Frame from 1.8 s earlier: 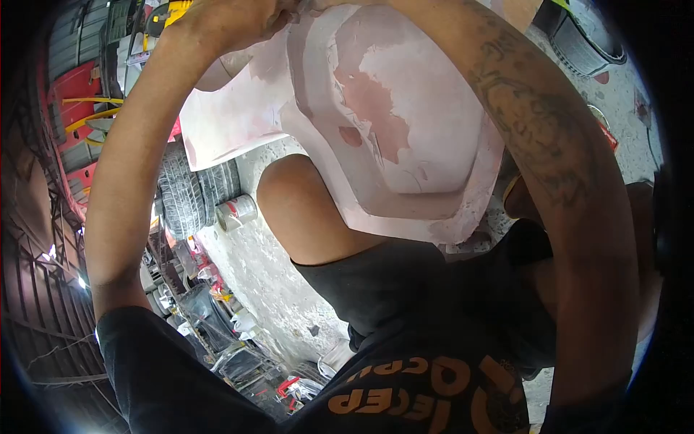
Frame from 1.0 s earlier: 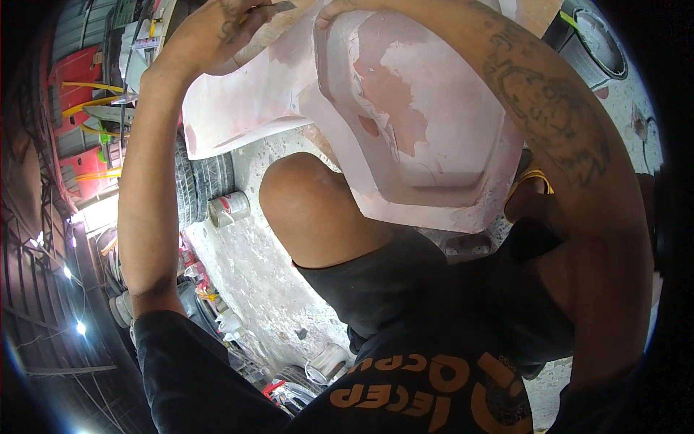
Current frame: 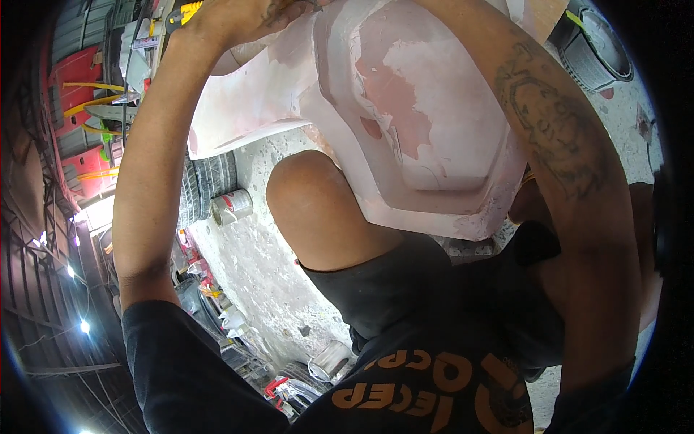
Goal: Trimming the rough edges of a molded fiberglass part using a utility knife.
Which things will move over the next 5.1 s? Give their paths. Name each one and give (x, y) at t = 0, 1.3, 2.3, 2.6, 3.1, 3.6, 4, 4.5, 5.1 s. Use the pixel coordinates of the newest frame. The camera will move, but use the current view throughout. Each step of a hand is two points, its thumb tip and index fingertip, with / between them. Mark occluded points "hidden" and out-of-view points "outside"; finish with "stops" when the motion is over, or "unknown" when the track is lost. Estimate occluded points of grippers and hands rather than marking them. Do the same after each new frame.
yellow utility knife: (190, 11) (189, 27) (193, 49) (190, 52) (265, 27) (256, 48) (274, 58) (184, 39) (168, 57)
left hand: (305, 7)/(296, 3) (303, 14)/(281, 19) (305, 19)/(294, 20) (305, 21)/(289, 23) (268, 36)/(255, 38) (262, 52)/(259, 46) (271, 59)/(270, 55) (309, 34)/(293, 29) (304, 47)/(282, 40)
right hand: outside (324, 4)/(309, 4) (322, 9)/(304, 9) (324, 13)/(307, 8) outside (316, 2)/outside (327, 11)/outside (329, 8)/(310, 1) (325, 13)/(306, 2)

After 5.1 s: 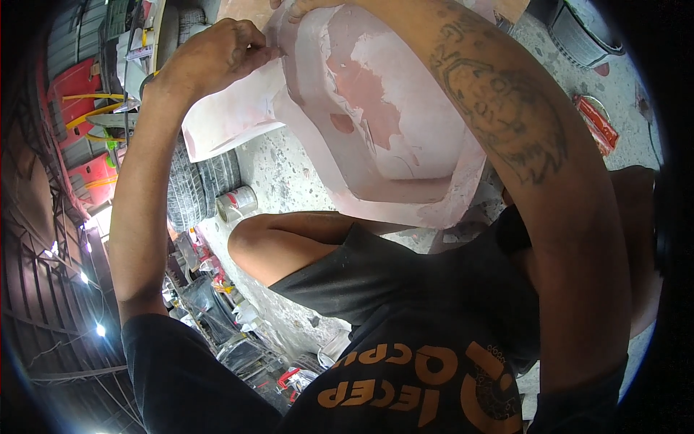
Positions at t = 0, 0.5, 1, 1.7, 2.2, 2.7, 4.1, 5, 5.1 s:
yellow utility knife: (152, 78) (163, 72) (168, 77) (158, 70) (165, 70) (159, 83) (253, 221) (249, 135) (255, 135)
left hand: (274, 53)/(256, 48) (278, 53)/(260, 51) (277, 62)/(263, 60) (272, 51)/(262, 48) (278, 55)/(265, 48) (280, 73)/(260, 69) (253, 207)/(259, 186) (255, 136)/(246, 133) (264, 136)/(250, 142)
right hand: (295, 15)/(276, 7) (295, 13)/(277, 5) (298, 12)/(279, 3) (294, 15)/(278, 7) (298, 11)/(279, 3) (298, 14)/(279, 4) (298, 120)/(297, 81) (288, 124)/(257, 130) (295, 127)/(257, 133)

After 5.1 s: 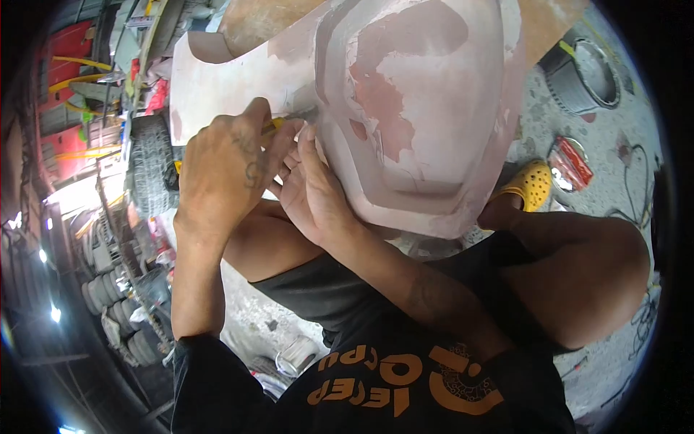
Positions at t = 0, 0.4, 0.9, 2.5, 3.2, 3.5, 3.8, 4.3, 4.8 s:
yellow utility knife: (271, 125) (285, 136) (290, 125) (304, 112) (301, 112) (298, 109) stops
left hand: (282, 127)/(262, 131) (307, 141)/(270, 144) (312, 128)/(270, 132) (328, 117)/(278, 124) (321, 116)/(274, 118) (322, 111)/(275, 117) (318, 114)/(273, 123) (318, 114)/(275, 118) (319, 111)/(275, 117)
right hand: (317, 124)/(270, 123) (325, 136)/(267, 138) (328, 131)/(267, 129) (339, 121)/(263, 127) (329, 123)/(260, 134) (325, 123)/(255, 134) (324, 125)/(255, 136) (327, 124)/(259, 137) (328, 119)/(263, 137)

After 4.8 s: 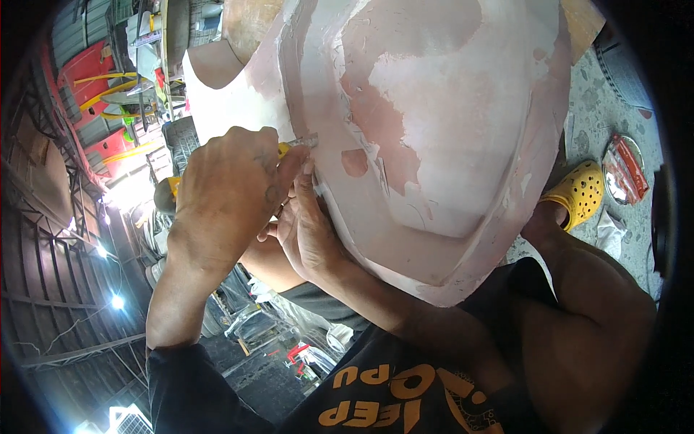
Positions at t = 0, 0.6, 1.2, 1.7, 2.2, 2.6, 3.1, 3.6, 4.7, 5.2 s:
yellow utility knife: (282, 150) (201, 213) (314, 234) (326, 232) (363, 266) (385, 293) (396, 316) (411, 296) (380, 310) (382, 275)
left hand: (303, 153)/(260, 166) (206, 221)/(213, 206) (297, 220)/(311, 204) (316, 227)/(329, 209) (346, 283)/(387, 261) (373, 303)/(402, 292) (374, 316)/(416, 312) (397, 307)/(416, 303) (374, 328)/(376, 290) (368, 296)/(379, 265)
right hand: (316, 158)/(257, 184) (250, 259)/(244, 265) (336, 239)/(350, 186) (570, 294)/(596, 225) (527, 263)/(560, 215) (485, 310)/(487, 276) (497, 325)/(509, 305) (445, 303)/(448, 296) (482, 308)/(495, 287) (514, 290)/(524, 282)

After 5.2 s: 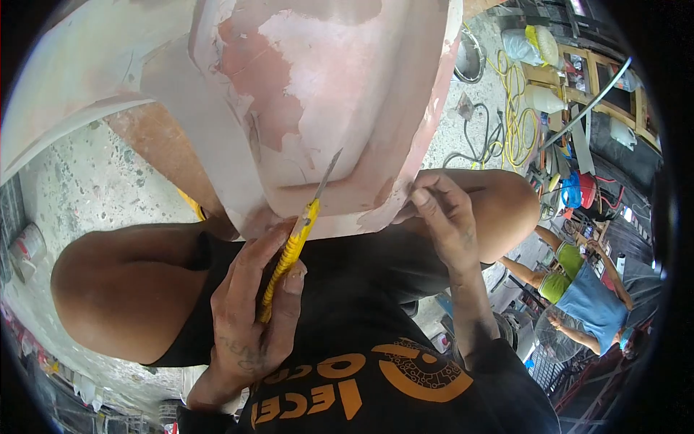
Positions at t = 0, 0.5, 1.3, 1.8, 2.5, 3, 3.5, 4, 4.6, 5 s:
yellow utility knife: (296, 241) (310, 207) (202, 210) (114, 290) (369, 242) (366, 211) (369, 211) (367, 209) (371, 209) (364, 218)
pink molded fiberglass panel: (241, 78) (241, 78) (231, 47) (200, 53) (215, 94) stops
left hand: (291, 275)/(285, 233) (303, 238)/(295, 184) (273, 213)/(192, 181) (148, 278)/(108, 259) (361, 306)/(343, 238) (349, 295)/(342, 217) (356, 296)/(343, 212) (349, 288)/(342, 210) (351, 292)/(349, 216) (345, 297)/(340, 223)
right hand: (410, 194)/(409, 190) (436, 141)/(421, 149) outside outside (381, 186)/(387, 168) (419, 175)/(421, 137) (401, 191)/(390, 155) (403, 186)/(388, 154) (407, 184)/(390, 155) (403, 193)/(385, 164)

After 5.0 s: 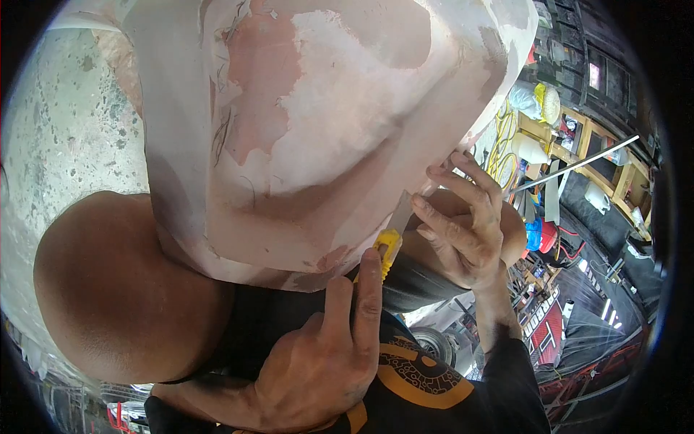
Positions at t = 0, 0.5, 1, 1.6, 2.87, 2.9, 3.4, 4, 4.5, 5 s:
yellow utility knife: (386, 251) (377, 259) (374, 267) (402, 246) (410, 234) (410, 234) (402, 239) (393, 250) (386, 258) (385, 254)
left hand: (351, 318)/(368, 254) (342, 323)/(357, 267) (335, 335)/(354, 279) (364, 314)/(384, 252) (382, 317)/(391, 236) (382, 317)/(391, 236) (373, 318)/(385, 242) (350, 322)/(365, 261) (344, 329)/(360, 273) (359, 326)/(374, 259)
right hand: (418, 232)/(411, 203) (409, 241)/(402, 214) (407, 245)/(399, 222) (432, 224)/(427, 197) (433, 215)/(429, 188) (433, 215)/(429, 188) (430, 221)/(425, 194) (420, 236)/(414, 209) (415, 245)/(407, 216) (419, 235)/(411, 208)

